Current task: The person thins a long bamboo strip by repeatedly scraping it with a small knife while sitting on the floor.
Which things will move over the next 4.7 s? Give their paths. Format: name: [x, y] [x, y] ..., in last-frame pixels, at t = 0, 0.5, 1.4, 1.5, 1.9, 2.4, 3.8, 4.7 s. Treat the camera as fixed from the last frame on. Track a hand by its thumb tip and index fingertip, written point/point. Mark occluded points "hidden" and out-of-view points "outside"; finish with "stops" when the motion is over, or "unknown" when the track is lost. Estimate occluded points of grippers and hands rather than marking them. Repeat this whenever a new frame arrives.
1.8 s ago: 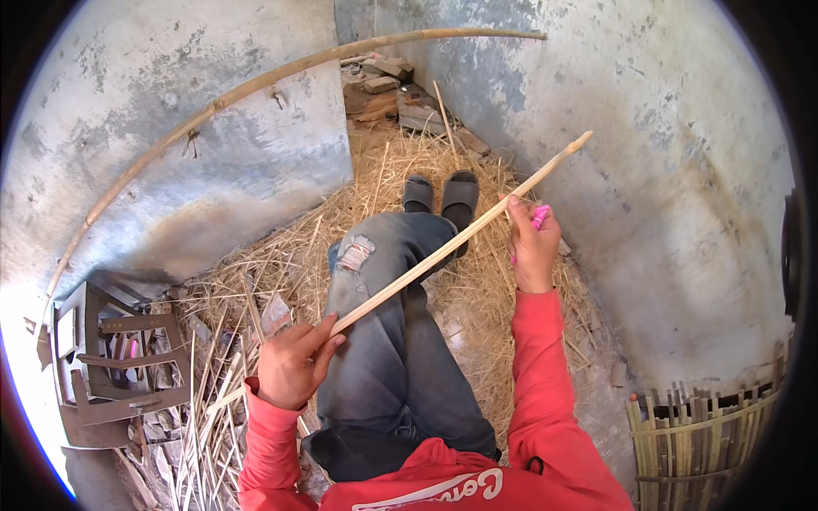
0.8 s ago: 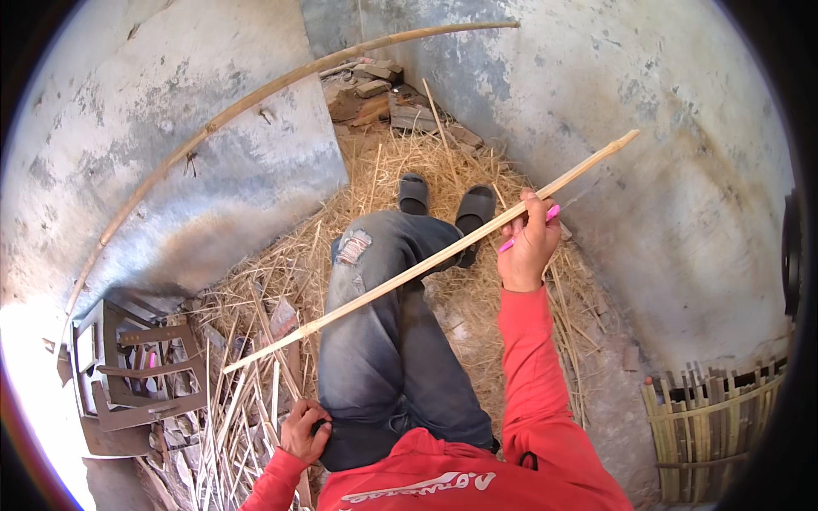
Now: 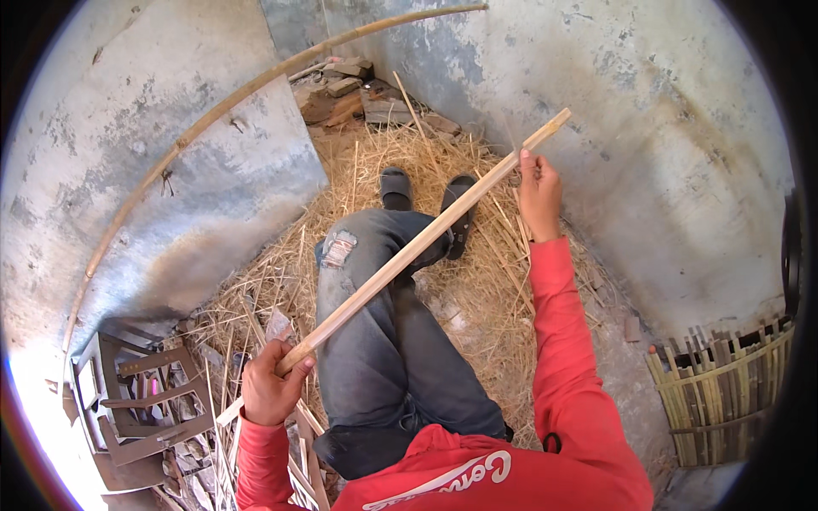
long pale bamboo strip: [399, 263] [396, 246] [396, 246] [397, 245] [391, 247] [403, 244] [405, 222] [388, 248]
small knife with pink handle: [521, 158] [526, 139] [515, 130] [516, 128] [461, 188] [496, 150] [446, 179] [425, 186]
left hand: [308, 359]/[291, 365] [309, 336]/[302, 352] [329, 329]/[315, 338] [330, 328]/[316, 338] [330, 328]/[319, 343] [338, 325]/[327, 336] [363, 298]/[348, 310] [337, 325]/[328, 329]
right hand: [525, 152]/[520, 171] [524, 137]/[524, 156] [515, 133]/[514, 152] [515, 130]/[515, 148] [466, 187]/[468, 209] [497, 158]/[498, 188] [442, 197]/[442, 213] [437, 191]/[436, 206]

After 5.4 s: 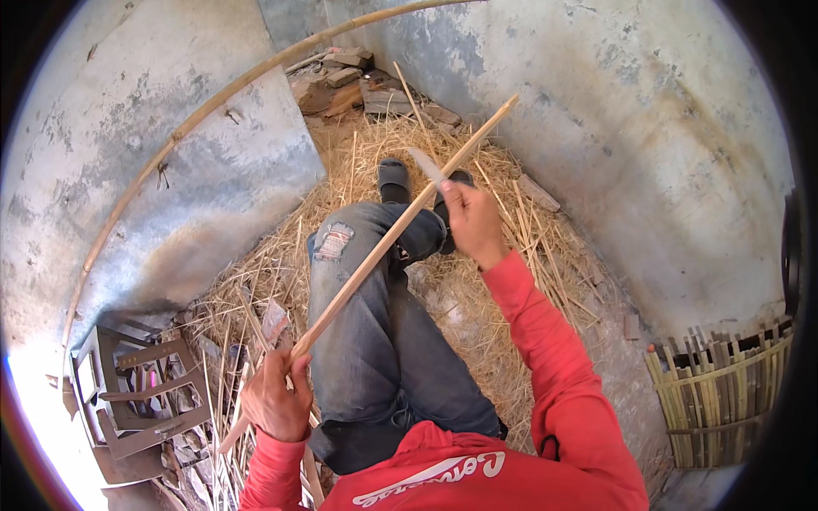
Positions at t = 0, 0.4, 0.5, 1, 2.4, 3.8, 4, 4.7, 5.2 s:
long pale bamboo strip: [368, 264] [378, 258] [381, 253] [389, 239] [393, 243] [387, 248] [401, 245] [384, 269] [382, 264]
small knife with pink handle: [440, 180] [427, 210] [417, 223] [370, 263] [363, 260] [369, 262] [372, 267] [510, 163] [430, 205]
left hand: [301, 356]/[288, 360] [330, 322]/[316, 328] [337, 316]/[321, 323] [349, 304]/[332, 311] [346, 305]/[330, 311] [335, 309]/[320, 317] [333, 314]/[317, 319] [304, 346]/[290, 339] [342, 315]/[324, 320]
right hand: [447, 183]/[448, 199] [434, 212]/[438, 234] [426, 225]/[432, 247] [386, 261]/[392, 280] [378, 261]/[384, 273] [384, 266]/[393, 278] [392, 265]/[394, 281] [512, 167]/[510, 189] [438, 212]/[433, 229]

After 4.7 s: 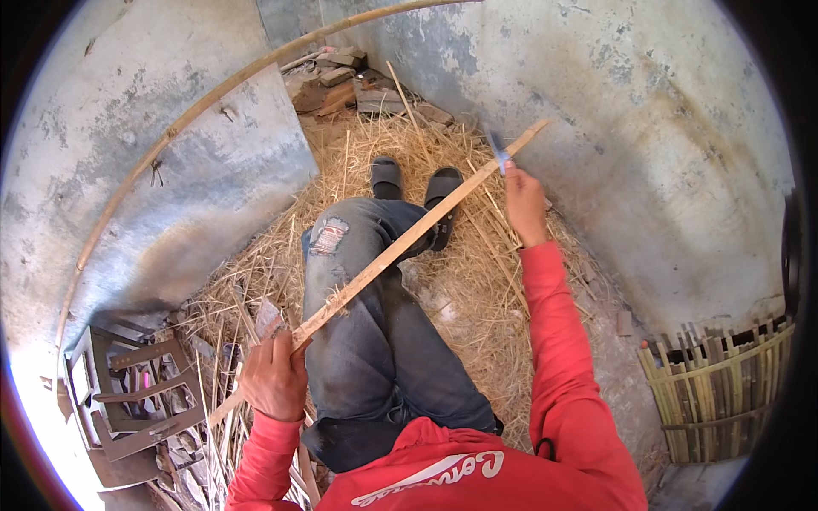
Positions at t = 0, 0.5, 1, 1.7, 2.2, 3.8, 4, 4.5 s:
long pale bamboo strip: [380, 264] [378, 259] [377, 225] [391, 199] [418, 217] [371, 254] [365, 276] [372, 263]
small knife with pink handle: [504, 161] [425, 201] [433, 180] [482, 214] [467, 196] [426, 202] [475, 190] [501, 178]
left hand: [300, 342]/[286, 334] [338, 310]/[320, 315] [371, 245]/[350, 250] [391, 215]/[373, 213] [405, 233]/[401, 208] [330, 305]/[316, 290] [293, 343]/[284, 314] [269, 348]/[252, 348]
right hand: [506, 164]/[504, 186] [433, 208]/[428, 225] [438, 195]/[429, 226] [444, 228]/[441, 227] [439, 209]/[441, 203] [438, 205]/[435, 222] [477, 197]/[468, 222] [506, 181]/[496, 208]

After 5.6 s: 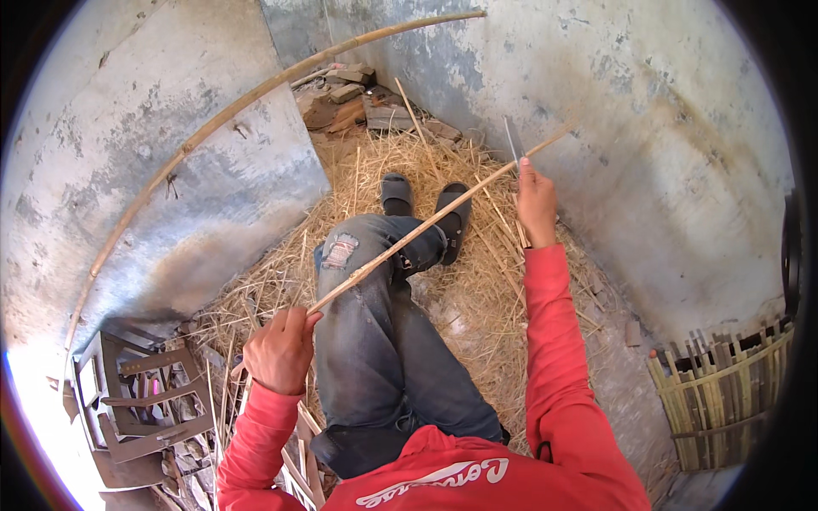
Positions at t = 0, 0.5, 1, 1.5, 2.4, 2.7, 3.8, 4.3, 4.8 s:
small knife with pink handle: [519, 157] [471, 204] [463, 197] [415, 240] [380, 255] [380, 254] [524, 147] [466, 176] [448, 177]
right hand: [524, 160]/[519, 188] [479, 205]/[481, 233] [482, 188]/[486, 215] [436, 230]/[442, 257] [400, 249]/[400, 263] [392, 257]/[396, 274] [529, 148]/[524, 171] [471, 179]/[473, 204] [457, 181]/[458, 210]

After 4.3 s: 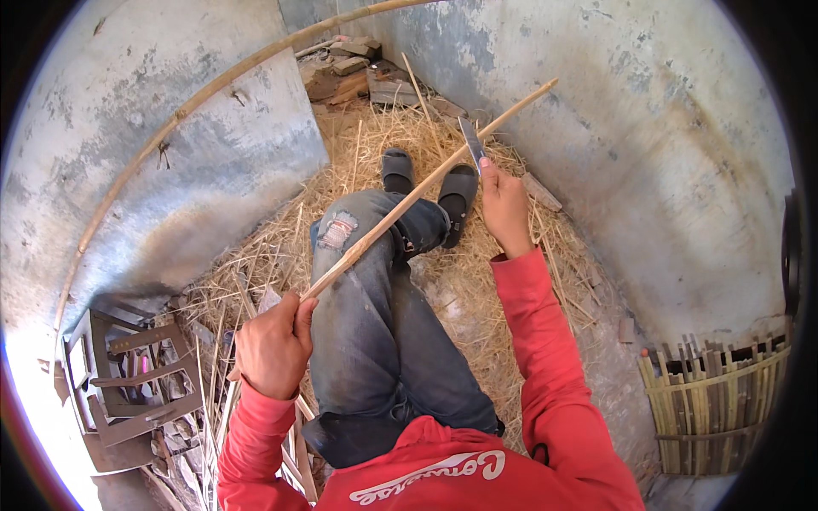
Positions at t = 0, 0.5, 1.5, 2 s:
small knife with pink handle: [478, 155] [461, 154] [409, 203] [385, 231]
right hand: [484, 158]/[484, 185] [472, 159]/[469, 190] [431, 201]/[435, 227] [402, 231]/[405, 228]

